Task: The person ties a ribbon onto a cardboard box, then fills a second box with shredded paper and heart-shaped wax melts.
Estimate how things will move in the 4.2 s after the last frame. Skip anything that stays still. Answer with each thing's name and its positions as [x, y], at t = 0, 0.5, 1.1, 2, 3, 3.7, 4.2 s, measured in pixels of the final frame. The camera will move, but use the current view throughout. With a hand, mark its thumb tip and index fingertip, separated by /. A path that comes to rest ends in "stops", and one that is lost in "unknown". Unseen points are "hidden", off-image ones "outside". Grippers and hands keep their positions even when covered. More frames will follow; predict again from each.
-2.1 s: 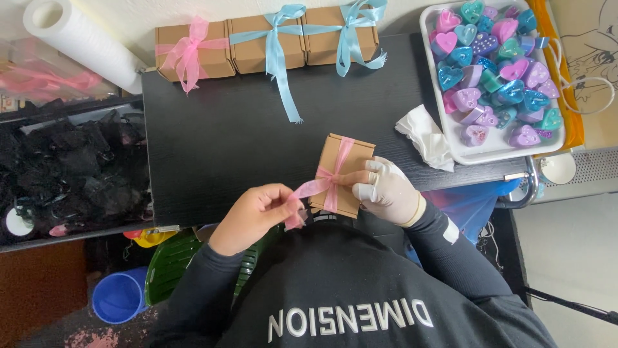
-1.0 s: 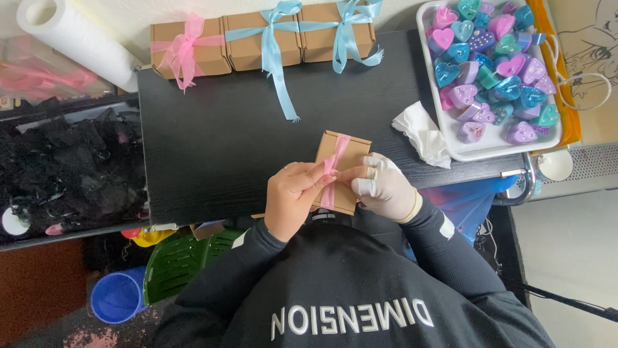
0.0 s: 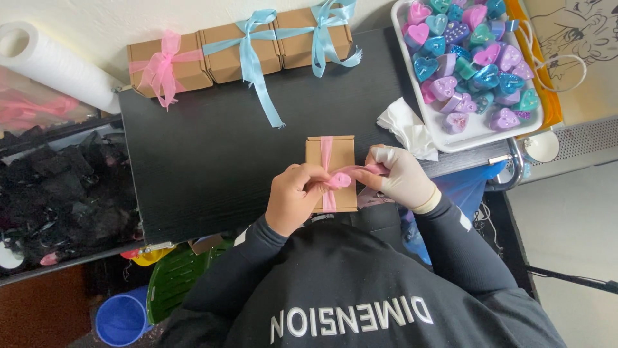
left hand: [333, 185]/[328, 179] [335, 185]/[328, 138] [330, 186]/[334, 185] [337, 188]/[326, 169] [286, 186]/[266, 178] [292, 190]/[276, 176] [289, 189]/[271, 173]
right hand: [357, 176]/[376, 177] [330, 177]/[330, 187] [347, 188]/[347, 181] [348, 197]/[351, 184] [375, 175]/[379, 182] [366, 190]/[368, 187] [402, 167]/[398, 168]

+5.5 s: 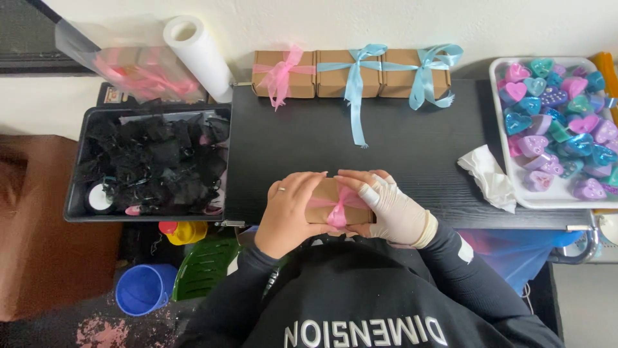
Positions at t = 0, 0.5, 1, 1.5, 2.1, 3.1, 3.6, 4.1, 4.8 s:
closed brown cardboard box: [336, 203] [288, 118] [285, 106] [274, 93] stops
sheer pink ribbon: [339, 205] [292, 116] [289, 101] [274, 89] stops
open cardboard box with flaps: hidden hidden hidden hidden hidden [424, 273] [421, 239] [383, 178] [465, 164]
left hand: [336, 232]/[324, 173] [279, 141]/[266, 93] [283, 137]/[271, 95] [317, 227]/[292, 217] [304, 207]/[276, 205] [400, 307]/[402, 250] [386, 265]/[405, 230] [360, 203]/[355, 163] [506, 318]/[519, 317]
right hand: [350, 236]/[339, 177] [372, 204]/[387, 165] [401, 199]/[400, 191] [438, 265]/[437, 258] [424, 273]/[418, 264] [479, 280]/[486, 268] [490, 247]/[543, 210] [509, 268]/[514, 268] [423, 278]/[422, 269]

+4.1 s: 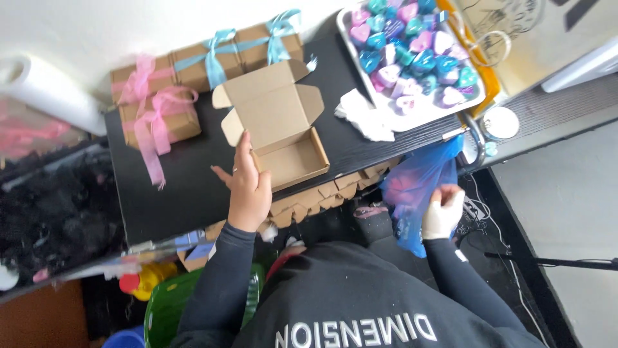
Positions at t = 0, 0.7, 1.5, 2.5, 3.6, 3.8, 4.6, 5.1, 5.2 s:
open cardboard box with flaps: [282, 140] [322, 92] stops
clump of blue, black and white shredded paper: hidden hidden hidden [387, 175] [402, 168] [413, 164] [398, 165] [405, 162] [413, 157]
left hand: [265, 171]/[243, 134] [433, 235]/[446, 230] [392, 166]/[387, 165] [379, 183]/[380, 169] [374, 185]/[372, 174] [368, 188]/[364, 179] [376, 183]/[367, 159] [371, 188]/[369, 178] [368, 188]/[362, 183]
right hand: [438, 190]/[441, 189] [383, 228]/[381, 220] [390, 190]/[406, 176] [376, 183]/[376, 174] [403, 162]/[398, 158] [409, 161]/[404, 157] [395, 169]/[401, 160] [398, 160]/[398, 155] [410, 152]/[406, 150]

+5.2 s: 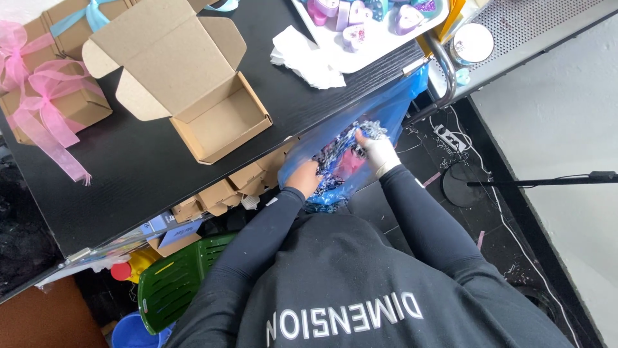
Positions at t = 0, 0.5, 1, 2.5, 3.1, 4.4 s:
clump of blue, black and white shredded paper: [363, 134] [344, 149] [365, 136] [377, 154] [321, 189] [220, 194]
left hand: [323, 177]/[316, 171] [338, 170]/[324, 145] [315, 177]/[311, 171] [335, 164]/[329, 142] [299, 151]/[340, 162] [208, 189]/[259, 173]
right hand: [357, 132]/[353, 129] [340, 150]/[336, 145] [363, 123]/[355, 127] [410, 125]/[371, 132] [316, 186]/[323, 164] [206, 200]/[183, 183]

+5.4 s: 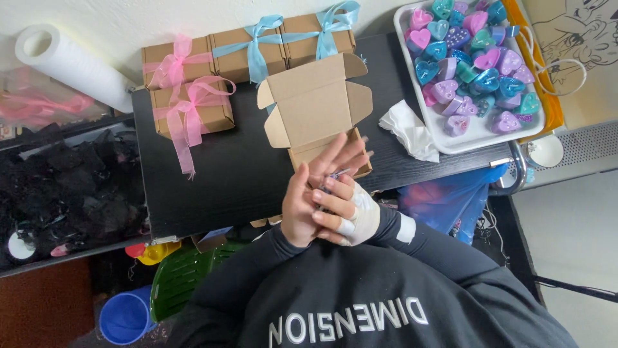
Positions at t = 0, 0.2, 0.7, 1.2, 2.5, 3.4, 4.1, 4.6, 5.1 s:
open cardboard box with flaps: [322, 134] [322, 134] [322, 134] [322, 138] [320, 151] [321, 152] [321, 149] stops
clump of blue, black and white shredded paper: [326, 188] [329, 180] [335, 162] [330, 161] [323, 174] [324, 177] [324, 175] [304, 178] [306, 174]
left hand: [300, 158]/[346, 143] [308, 163]/[338, 157] [357, 166]/[351, 132] [318, 175]/[310, 176] [319, 221]/[313, 188] [316, 209]/[298, 192] [318, 204]/[305, 176] [315, 213]/[291, 173] [310, 205]/[293, 187]
right hand: [320, 231]/[313, 213] [312, 205]/[301, 193] [344, 200]/[353, 169] [351, 188]/[354, 176] [344, 214]/[347, 184] [346, 203]/[356, 185] [342, 200]/[351, 178] [301, 228]/[301, 170] [307, 232]/[299, 179]

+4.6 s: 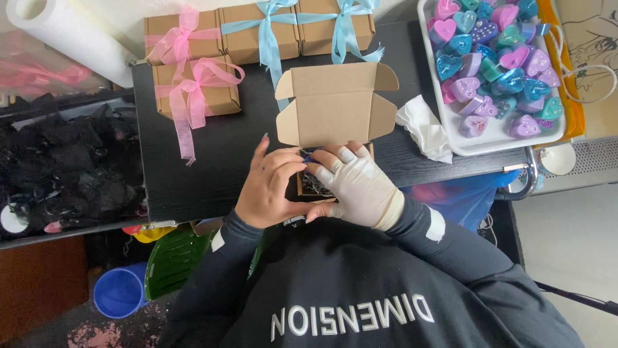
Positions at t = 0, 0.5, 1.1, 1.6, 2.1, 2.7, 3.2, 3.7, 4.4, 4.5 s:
open cardboard box with flaps: [334, 143] [335, 140] [333, 144] [329, 137] [326, 141] [317, 120] stops
clump of blue, black and white shredded paper: [315, 172] [317, 168] [334, 170] [328, 159] [326, 167] [320, 147] stops
crumpled white paper towel: [424, 129] [424, 129] [424, 129] [424, 129] [424, 129] [411, 130] hidden hidden hidden hidden
lilac heart-shaped wax melt: [473, 126] [473, 126] [473, 126] [473, 126] [473, 126] [473, 126] [473, 126] [482, 124] [357, 187] [353, 187]
left hand: [324, 208]/[302, 166] [319, 200]/[303, 180] [322, 200]/[314, 189] [321, 193]/[313, 186] [323, 195]/[312, 194] [316, 179]/[312, 173] [312, 182]/[316, 170] [310, 181]/[300, 167] [352, 201]/[354, 166] [345, 197]/[348, 164]
right hand: [309, 224]/[313, 164] [316, 228]/[310, 173] [350, 202]/[352, 181] [332, 191]/[336, 183] [351, 198]/[362, 184] [422, 149]/[412, 127] [475, 141]/[479, 158] [474, 135]/[488, 136] [363, 203]/[366, 175] [355, 206]/[359, 173]

